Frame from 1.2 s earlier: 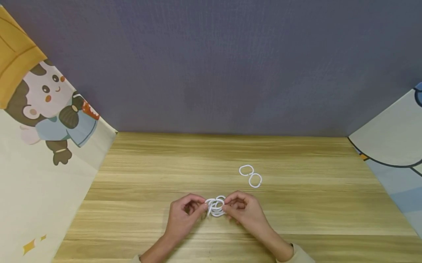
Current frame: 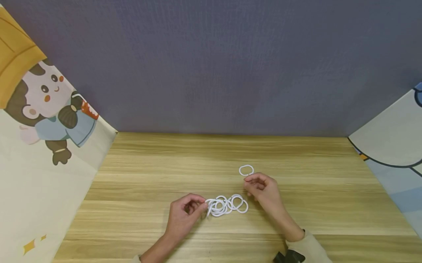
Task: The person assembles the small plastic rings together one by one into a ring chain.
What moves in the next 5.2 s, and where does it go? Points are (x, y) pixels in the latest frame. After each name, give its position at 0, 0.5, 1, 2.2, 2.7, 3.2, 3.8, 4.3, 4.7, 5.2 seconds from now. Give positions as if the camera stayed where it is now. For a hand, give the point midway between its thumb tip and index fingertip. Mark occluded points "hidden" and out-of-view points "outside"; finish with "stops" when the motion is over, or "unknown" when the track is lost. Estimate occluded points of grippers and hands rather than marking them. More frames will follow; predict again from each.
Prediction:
white plastic ring: (255, 175) (255, 175) (255, 180) (253, 187) (253, 181) (250, 181) (244, 184) (239, 187) (234, 194) (228, 198)
right hand: (247, 185) (256, 179) (260, 177) (258, 182) (258, 176) (258, 179) (251, 187) (246, 194) (241, 201) (235, 206)

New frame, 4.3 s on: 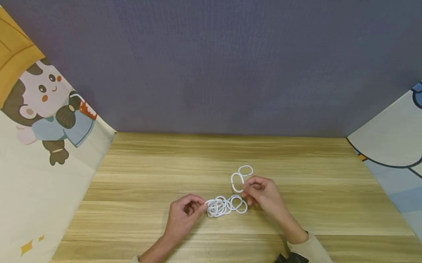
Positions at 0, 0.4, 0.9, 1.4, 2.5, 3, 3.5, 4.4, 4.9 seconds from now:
white plastic ring chain: (226, 206) (225, 208) (220, 207) stops
white plastic ring: (237, 183) (232, 189) (226, 193) (222, 198) (224, 204) (224, 209) (223, 210) (219, 208) hidden
right hand: (244, 191) (239, 197) (233, 202) (229, 206) (230, 203) (228, 207) (227, 209) (226, 207) (229, 204)

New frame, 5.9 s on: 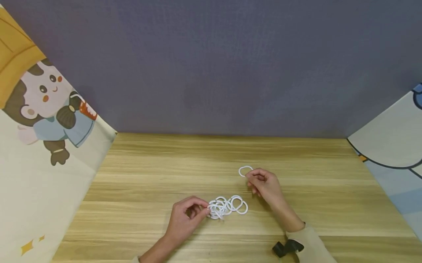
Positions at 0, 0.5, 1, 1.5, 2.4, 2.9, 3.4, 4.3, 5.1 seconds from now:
white plastic ring chain: (227, 207) (227, 207) (227, 207) (226, 207) (226, 207) (226, 207) (226, 207) (217, 210) (215, 209)
white plastic ring: (246, 171) (246, 171) (246, 171) (247, 176) (249, 177) (242, 180) (235, 189) (221, 200) (223, 204)
left hand: (211, 212) (211, 212) (211, 212) (210, 211) (210, 211) (210, 211) (211, 211) (210, 212) (205, 205)
right hand: (249, 177) (255, 170) (253, 166) (252, 173) (256, 174) (249, 183) (243, 193) (228, 205) (229, 204)

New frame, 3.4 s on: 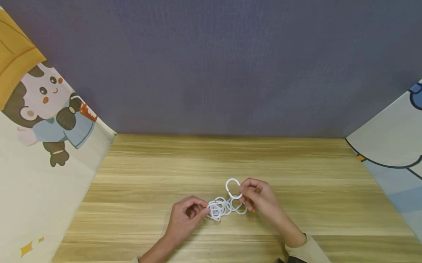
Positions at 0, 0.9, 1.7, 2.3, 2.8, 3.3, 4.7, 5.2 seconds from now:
white plastic ring chain: (225, 207) (217, 211) (214, 209) (215, 209) (217, 210) (222, 209) (224, 209) (228, 205)
white plastic ring: (234, 188) (220, 200) (222, 204) (221, 209) (218, 212) (215, 213) (208, 201) (190, 187)
left hand: (211, 211) (209, 212) (204, 205) (207, 208) (211, 215) (208, 212) (202, 202) (183, 187)
right hand: (241, 193) (227, 205) (228, 204) (226, 206) (223, 209) (236, 199) (257, 203) (271, 188)

